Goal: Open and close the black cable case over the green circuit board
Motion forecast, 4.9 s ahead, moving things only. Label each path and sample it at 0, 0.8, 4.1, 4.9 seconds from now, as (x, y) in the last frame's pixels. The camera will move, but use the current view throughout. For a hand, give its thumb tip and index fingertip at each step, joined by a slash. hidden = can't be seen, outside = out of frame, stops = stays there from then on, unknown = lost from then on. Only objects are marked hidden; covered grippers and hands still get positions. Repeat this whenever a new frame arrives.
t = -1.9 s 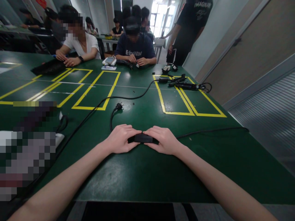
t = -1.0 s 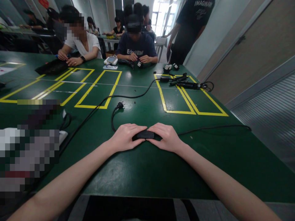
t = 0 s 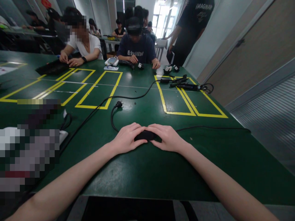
black power cord with green circuit board: (147, 136) (145, 132) (214, 117) hidden
black cable case top half: (147, 134) (145, 131) (213, 113) hidden
black cable case bottom half: (147, 138) (145, 135) (211, 120) hidden
left hand: (148, 141)/(147, 131) (147, 139)/(142, 129) (138, 132)/(141, 132) (138, 133)/(141, 133)
right hand: (151, 139)/(145, 131) (150, 136)/(147, 130) (213, 114)/(220, 112) unknown

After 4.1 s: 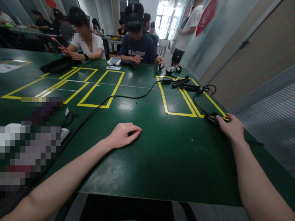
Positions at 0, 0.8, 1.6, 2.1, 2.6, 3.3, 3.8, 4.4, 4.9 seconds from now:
black power cord with green circuit board: (216, 118) hidden (190, 119) (143, 152) (148, 144) (146, 144) (145, 141) (144, 138) (143, 135)
black cable case top half: (214, 115) hidden (187, 115) (138, 140) (141, 141) (146, 132) (145, 124) stops
black cable case bottom half: (212, 122) hidden (184, 122) (139, 159) (143, 157) (143, 157) (144, 151) (144, 147) (144, 145)
left hand: (139, 132)/(142, 132) (139, 133)/(142, 132) (140, 133)/(143, 134) (147, 142)/(147, 138) (147, 155)/(150, 134) (146, 145)/(148, 135) (140, 136)/(141, 137) (138, 135)/(139, 134) (138, 133)/(142, 131)

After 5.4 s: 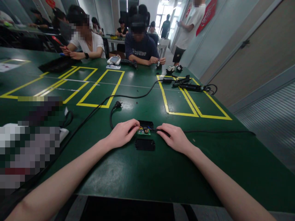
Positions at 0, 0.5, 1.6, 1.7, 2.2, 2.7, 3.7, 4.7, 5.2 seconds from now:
black cable case bottom half: (145, 145) (145, 145) (146, 136) (146, 137) (145, 137) (145, 137) (145, 136) (146, 140) (146, 139)
left hand: (138, 127)/(139, 129) (139, 131)/(142, 131) (139, 138)/(141, 130) (139, 138)/(141, 130) (135, 130)/(135, 132) (137, 132)/(137, 134) (139, 133)/(140, 126) (140, 140)/(141, 132) (140, 140)/(140, 124)
right hand: (158, 131)/(156, 132) (159, 133)/(160, 137) (158, 132)/(156, 133) (158, 132)/(156, 134) (156, 136)/(151, 134) (157, 135)/(149, 135) (152, 134)/(149, 124) (153, 131)/(157, 124) (154, 130)/(153, 124)

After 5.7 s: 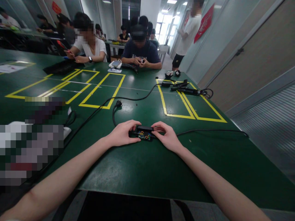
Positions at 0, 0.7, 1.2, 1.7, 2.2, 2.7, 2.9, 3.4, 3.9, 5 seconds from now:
black cable case top half: (145, 128) (146, 131) stops
left hand: (138, 140)/(141, 126) (139, 140)/(141, 129) (139, 140)/(141, 131) (139, 140)/(140, 132) (139, 140)/(140, 131) (138, 140)/(141, 132) (138, 139)/(143, 133) (140, 138)/(143, 132) (142, 138)/(144, 132) (145, 141)/(142, 133)
right hand: (152, 132)/(151, 129) (153, 133)/(153, 132) (156, 138)/(152, 136) (151, 140)/(148, 134) (150, 140)/(147, 133) (149, 140)/(146, 133) (151, 139)/(146, 135) (148, 139)/(146, 133) (147, 139)/(144, 134) (148, 139)/(146, 132)

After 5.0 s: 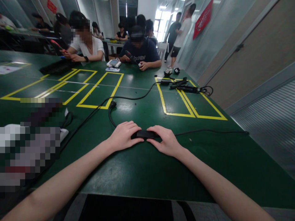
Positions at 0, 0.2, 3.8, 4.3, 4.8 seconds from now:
black power cord with green circuit board: (146, 134) (145, 135) hidden (220, 116) (199, 116)
black cable case top half: (146, 133) (145, 134) hidden (220, 114) (198, 113)
black cable case bottom half: (146, 137) (145, 137) hidden (211, 119) (193, 118)
left hand: (144, 141)/(141, 133) (144, 139)/(141, 134) (140, 135)/(142, 135) stops

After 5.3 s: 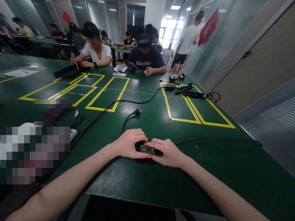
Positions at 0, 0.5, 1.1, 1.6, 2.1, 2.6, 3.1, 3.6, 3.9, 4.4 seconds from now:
black power cord with green circuit board: (147, 150) (150, 143) (150, 143) (149, 141) (149, 140) (148, 140) (148, 139) (148, 139) (148, 139) (148, 134)
black cable case top half: (142, 145) (150, 134) (150, 134) (149, 131) (149, 131) (149, 131) (148, 130) stops
black cable case bottom half: (145, 160) (148, 155) (148, 155) (149, 151) (149, 150) (149, 150) (148, 150) (148, 150) (148, 148) (147, 148)
left hand: (151, 155)/(147, 146) (148, 157)/(150, 139) (147, 147)/(148, 139) (143, 139)/(144, 139) (140, 139)/(140, 138) (139, 138)/(139, 138) (141, 143)/(141, 130) (141, 149)/(142, 131) (140, 143)/(142, 131) (137, 132)/(135, 134)
right hand: (148, 156)/(142, 148) (150, 146)/(147, 138) (152, 148)/(148, 137) (154, 145)/(146, 136) (161, 142)/(163, 142) (159, 148)/(159, 138) (157, 149)/(155, 134) (157, 148)/(155, 134) (159, 143)/(156, 133) (164, 136)/(165, 139)

